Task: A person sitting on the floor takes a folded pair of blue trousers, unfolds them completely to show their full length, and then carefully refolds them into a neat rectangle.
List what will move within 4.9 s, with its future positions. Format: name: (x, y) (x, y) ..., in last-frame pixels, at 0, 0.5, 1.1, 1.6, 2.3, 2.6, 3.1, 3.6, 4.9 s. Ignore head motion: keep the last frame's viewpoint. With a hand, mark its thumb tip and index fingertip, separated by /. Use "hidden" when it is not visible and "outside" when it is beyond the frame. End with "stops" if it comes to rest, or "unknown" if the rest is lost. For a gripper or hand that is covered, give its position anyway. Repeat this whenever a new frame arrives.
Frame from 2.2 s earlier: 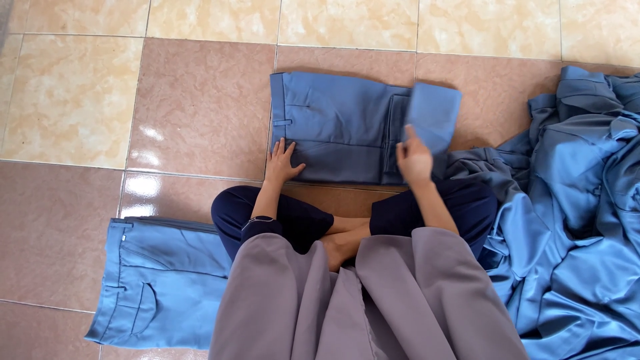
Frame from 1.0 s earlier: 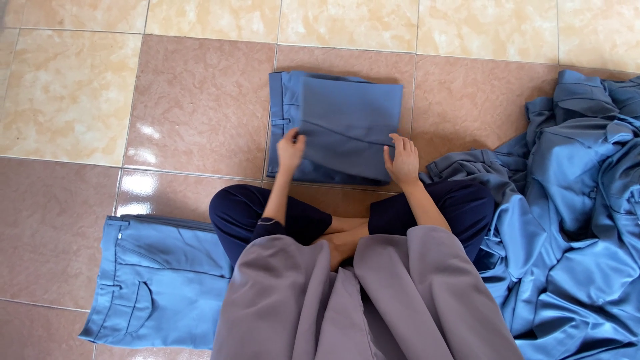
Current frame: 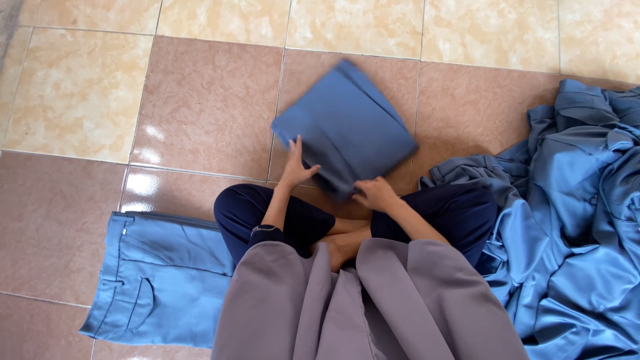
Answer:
blue trousers: (345, 128) (347, 134) (351, 124) (351, 124) (350, 128) (350, 129) (348, 128) (416, 95) (369, 122)
left hand: (320, 166)/(298, 134) (335, 190)/(314, 193) (307, 163)/(297, 155) (316, 164)/(303, 155) (310, 161)/(304, 159) (310, 162)/(300, 159) (358, 186)/(341, 152) (405, 171)/(406, 160) (320, 163)/(313, 154)
right hand: (356, 197)/(356, 188) (388, 163)/(406, 145) (381, 165)/(394, 160) (379, 166)/(385, 160) (382, 166)/(388, 162) (387, 164)/(398, 162) (381, 160)/(394, 144) (389, 118)/(402, 103) (402, 161)/(418, 153)

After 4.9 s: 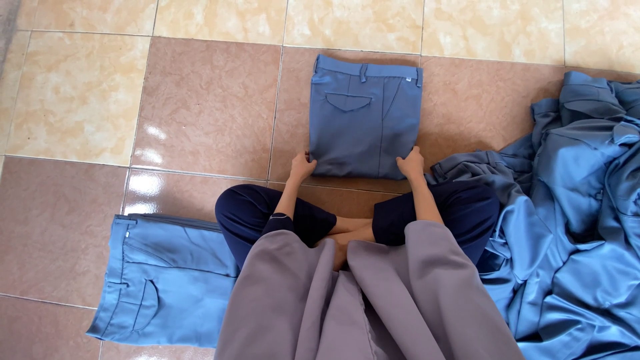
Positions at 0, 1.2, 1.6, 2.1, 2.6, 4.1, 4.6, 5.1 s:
blue trousers: (364, 119) (349, 140) (350, 140) (349, 142) (350, 148) (303, 153) (195, 219) (139, 302)
left hand: (316, 161)/(309, 153) (310, 157)/(299, 157) (322, 169)/(312, 167) (317, 169)/(304, 160) (316, 166)/(300, 155) (229, 170)/(239, 165) (138, 286)/(157, 266) outside
right hand: (398, 157)/(415, 148) (388, 156)/(396, 155) (380, 163)/(390, 161) (388, 161)/(398, 158) (386, 156)/(393, 151) (365, 135)/(365, 130) (224, 173)/(231, 165) (147, 256)/(166, 234)

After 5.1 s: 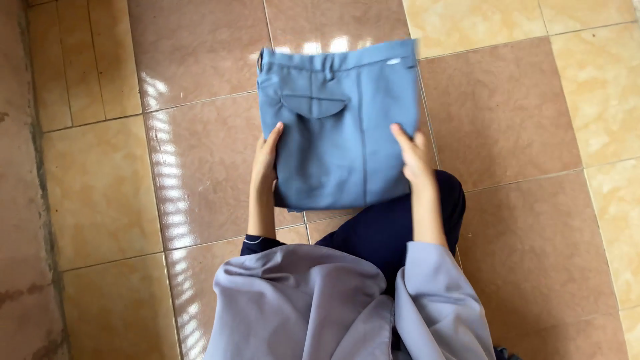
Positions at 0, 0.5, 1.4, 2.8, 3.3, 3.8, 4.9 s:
blue trousers: (340, 127) (314, 138) (327, 132) stops
left hand: (281, 122)/(272, 125) (273, 154)/(268, 152) (323, 153)/(307, 133) (422, 143)/(413, 113) (536, 216)/(549, 182) (596, 349)/(626, 324) outside
right hand: (390, 121)/(401, 123) (367, 145)/(370, 142) (343, 148)/(349, 128) (441, 146)/(465, 123) (563, 237)/(599, 233) outside outside

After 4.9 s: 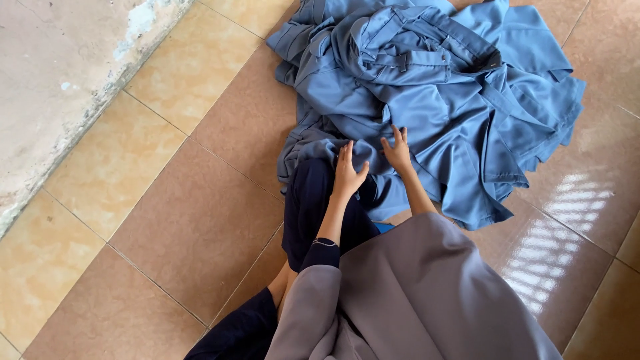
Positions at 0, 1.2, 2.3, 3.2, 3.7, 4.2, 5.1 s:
blue trousers: (420, 80) (392, 110) (364, 132) (260, 156) (171, 242) (207, 252) (218, 251)
left hand: (367, 164)/(351, 140) (332, 162)/(331, 151) (345, 159)/(333, 156) (242, 190)/(214, 187) (173, 286)/(155, 304) (203, 276)/(187, 279) (168, 330)/(179, 309)
right hand: (380, 140)/(391, 125) (333, 218)/(329, 218) (379, 144)/(384, 128) (287, 152)/(277, 144) (180, 243)/(182, 247) (229, 257)/(226, 237) (251, 188)/(251, 188)

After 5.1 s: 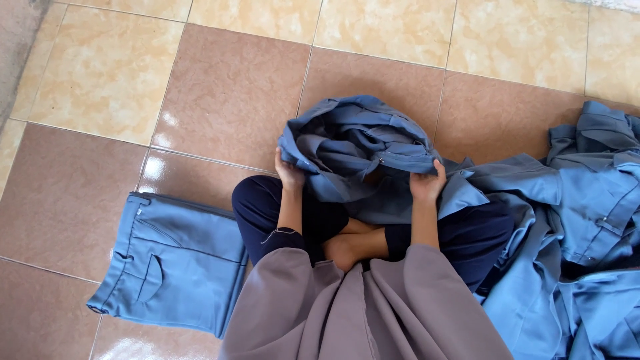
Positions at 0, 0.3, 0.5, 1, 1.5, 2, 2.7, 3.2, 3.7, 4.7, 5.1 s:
blue trousers: (365, 155) (363, 153) (364, 152) (362, 152) (362, 152) (363, 152) (364, 154) (366, 143) (366, 146) (351, 163) (333, 154)
left hand: (274, 145)/(288, 142) (334, 160)/(295, 141) (353, 181)/(324, 144) (344, 183)/(328, 166) (334, 170)/(328, 163) (331, 170)/(325, 159) (335, 169)/(331, 163) (274, 134)/(272, 133) (300, 123)/(296, 127) (324, 130)/(315, 124) (293, 117)/(284, 131)
right hand: (439, 157)/(433, 154) (421, 159)/(421, 164) (407, 167)/(423, 150) (386, 165)/(390, 158) (370, 175)/(380, 149) (382, 167)/(380, 162) (361, 173)/(371, 161) (438, 115)/(444, 143) (427, 97)/(416, 116) (348, 117)/(352, 94) (354, 164)/(351, 142)

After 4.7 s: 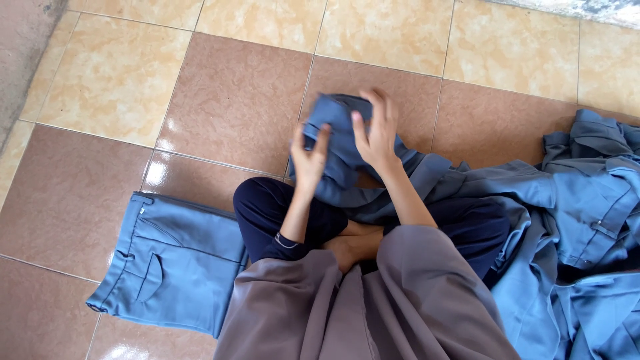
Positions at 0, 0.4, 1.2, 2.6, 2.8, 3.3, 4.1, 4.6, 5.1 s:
blue trousers: (355, 158) (337, 151) (338, 151) (408, 126) (408, 125) (409, 127) (359, 122) (345, 121) (331, 124)
left hand: (329, 126)/(321, 119) (301, 110)/(292, 124) (288, 103)/(289, 120) (282, 145)/(260, 136) (324, 159)/(321, 141) (316, 167)/(318, 160) (332, 182)/(338, 154) (304, 156)/(305, 144) (326, 182)/(337, 152)
right hand: (353, 113)/(357, 91) (356, 164)/(354, 143) (339, 185)/(352, 180) (430, 169)/(426, 164) (428, 169)/(428, 168) (426, 163)/(428, 165) (442, 169)/(452, 166) (497, 160)/(486, 157) (397, 135)/(395, 153)

